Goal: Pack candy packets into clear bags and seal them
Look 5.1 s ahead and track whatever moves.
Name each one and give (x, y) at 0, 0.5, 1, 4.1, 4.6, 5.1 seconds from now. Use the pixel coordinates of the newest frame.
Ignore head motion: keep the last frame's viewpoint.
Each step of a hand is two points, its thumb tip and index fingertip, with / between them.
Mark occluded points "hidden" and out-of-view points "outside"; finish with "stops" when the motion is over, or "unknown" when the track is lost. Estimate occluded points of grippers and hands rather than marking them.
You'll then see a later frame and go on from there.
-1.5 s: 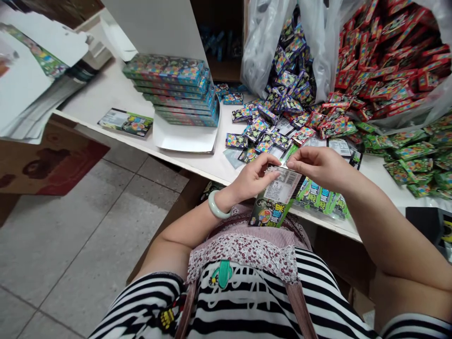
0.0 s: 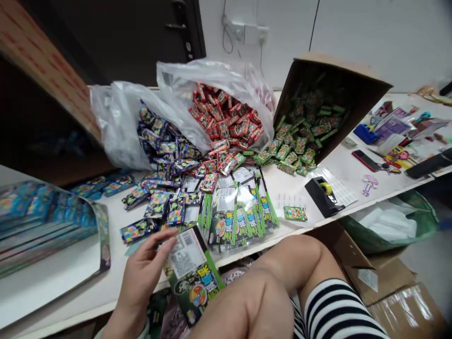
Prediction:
clear bag with green and black printed card: (194, 273) (187, 263) (187, 254) hidden (181, 254) (179, 252)
left hand: (177, 236)/(176, 231) (173, 233)/(169, 226) (177, 226)/(168, 222) unknown

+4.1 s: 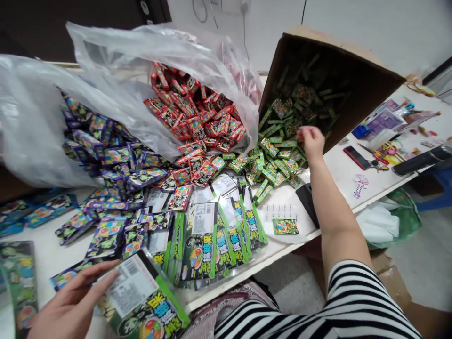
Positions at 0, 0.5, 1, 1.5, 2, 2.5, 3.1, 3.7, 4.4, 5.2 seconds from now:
clear bag with green and black printed card: hidden (142, 309) (139, 307) (136, 305) (150, 294) (139, 297) (131, 301) (138, 293) (142, 305) (137, 304)
green candy packet: hidden hidden hidden (283, 181) (227, 226) (228, 215) (223, 223) (195, 274) (184, 286) (174, 282)
right hand: (296, 136)/(291, 135) (273, 142)/(280, 134) (277, 169)/(275, 157) (283, 189)/(286, 186) (223, 229)/(224, 210) (222, 224)/(222, 204) (228, 240)/(215, 220) (206, 289)/(178, 267) (200, 300)/(167, 287) (189, 294)/(159, 282)

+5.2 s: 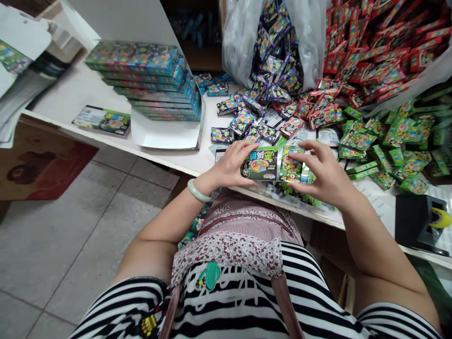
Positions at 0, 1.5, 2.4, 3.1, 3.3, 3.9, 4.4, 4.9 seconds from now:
clear bag with green and black printed card: (253, 164) (253, 163) (242, 152) (247, 157) (249, 165) (240, 164) (239, 166) (231, 163)
red candy packet: hidden hidden (318, 118) (287, 165) (282, 167) hidden hidden hidden
left hand: (258, 187)/(261, 145) (260, 185)/(260, 144) (248, 173)/(244, 133) (251, 179)/(249, 139) (253, 188)/(256, 146) (246, 185)/(246, 145) (246, 187)/(243, 148) (239, 182)/(232, 143)
right hand: (290, 180)/(287, 155) (279, 177)/(283, 148) (323, 114)/(323, 109) (291, 180)/(283, 150) (288, 179)/(272, 156) (271, 170)/(260, 155) (266, 159)/(265, 142) (265, 132)/(271, 129)

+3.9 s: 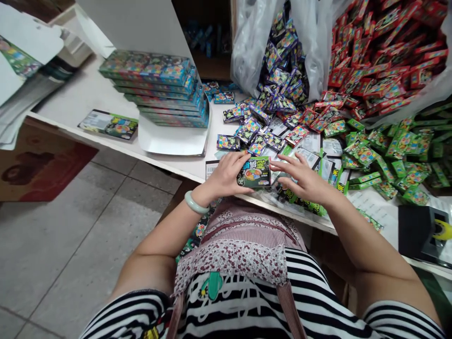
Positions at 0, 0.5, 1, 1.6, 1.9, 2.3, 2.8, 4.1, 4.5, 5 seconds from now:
clear bag with green and black printed card: (247, 172) (246, 174) (238, 171) (239, 170) (237, 168) (244, 173) (242, 169) (205, 162) (225, 172) (237, 171)
purple candy packet: (274, 142) (274, 142) (268, 139) (272, 150) (282, 162) (273, 171) hidden hidden hidden hidden
blue candy packet: (224, 97) (224, 97) (224, 97) (224, 97) (224, 97) (224, 97) (224, 97) (262, 115) (283, 154) (279, 168)
left hand: (252, 194)/(253, 154) (251, 195)/(251, 157) (245, 190)/(240, 152) (244, 192)/(240, 152) (243, 192)/(238, 151) (250, 198)/(249, 155) (251, 191)/(244, 150) (219, 179)/(200, 141) (233, 193)/(226, 153) (243, 193)/(236, 153)
right hand: (279, 180)/(268, 165) (274, 169)/(273, 152) (271, 141)/(276, 138) (273, 164)/(266, 143) (285, 175)/(278, 156) (269, 186)/(262, 165) (268, 165)/(259, 155) (260, 123)/(260, 115) (284, 162)/(282, 142) (282, 181)/(273, 153)

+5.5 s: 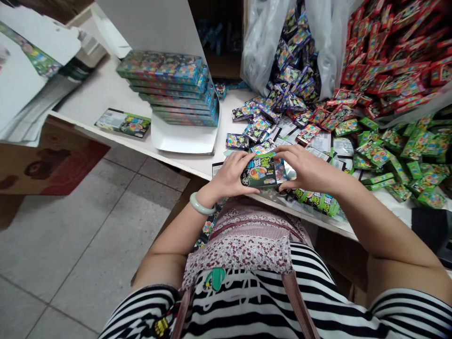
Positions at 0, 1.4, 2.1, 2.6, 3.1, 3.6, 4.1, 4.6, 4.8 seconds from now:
clear bag with green and black printed card: (256, 171) (274, 201) (273, 200) (273, 202) (277, 200) (277, 197) (277, 198) (287, 204) (277, 201)
left hand: (260, 195)/(258, 154) (267, 172)/(266, 162) (273, 174)/(267, 178) (269, 183)/(270, 174) (269, 177)/(271, 173) (271, 172)/(271, 165) (273, 171)/(272, 165) (284, 178)/(282, 176) (276, 174)/(277, 174)
right hand: (278, 187)/(268, 161) (292, 177)/(294, 167) (283, 175)/(291, 177) (287, 184)/(291, 185) (297, 185)/(291, 178) (402, 216)/(398, 213) (414, 220)/(412, 222) (301, 176)/(305, 179) (283, 170)/(291, 175)

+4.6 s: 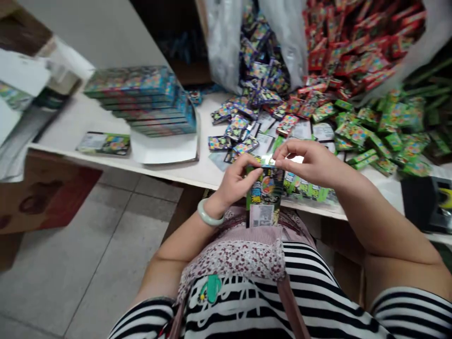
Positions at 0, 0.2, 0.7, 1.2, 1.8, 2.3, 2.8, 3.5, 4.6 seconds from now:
clear bag with green and black printed card: (265, 195) (257, 193) (257, 192) (177, 120) (115, 72) (125, 75) hidden hidden hidden
stack of filled candy bags: (145, 100) (145, 100) (145, 100) (145, 100) (145, 100) (147, 104) (148, 124) (153, 131) (150, 126)
left hand: (261, 170)/(259, 168) (252, 167)/(253, 167) (259, 167)/(252, 166) (153, 161)/(154, 139) (123, 91)/(112, 68) (88, 72)/(109, 90) (107, 139)/(111, 124) (103, 142)/(114, 127) (145, 143)/(150, 128)
right hand: (270, 164)/(278, 167) (256, 162)/(266, 166) (252, 164)/(263, 162) (260, 144)/(261, 145) (234, 164)/(241, 168) (141, 64)/(160, 90) (165, 140)/(170, 100) (181, 155)/(164, 123) (175, 134)/(170, 129)

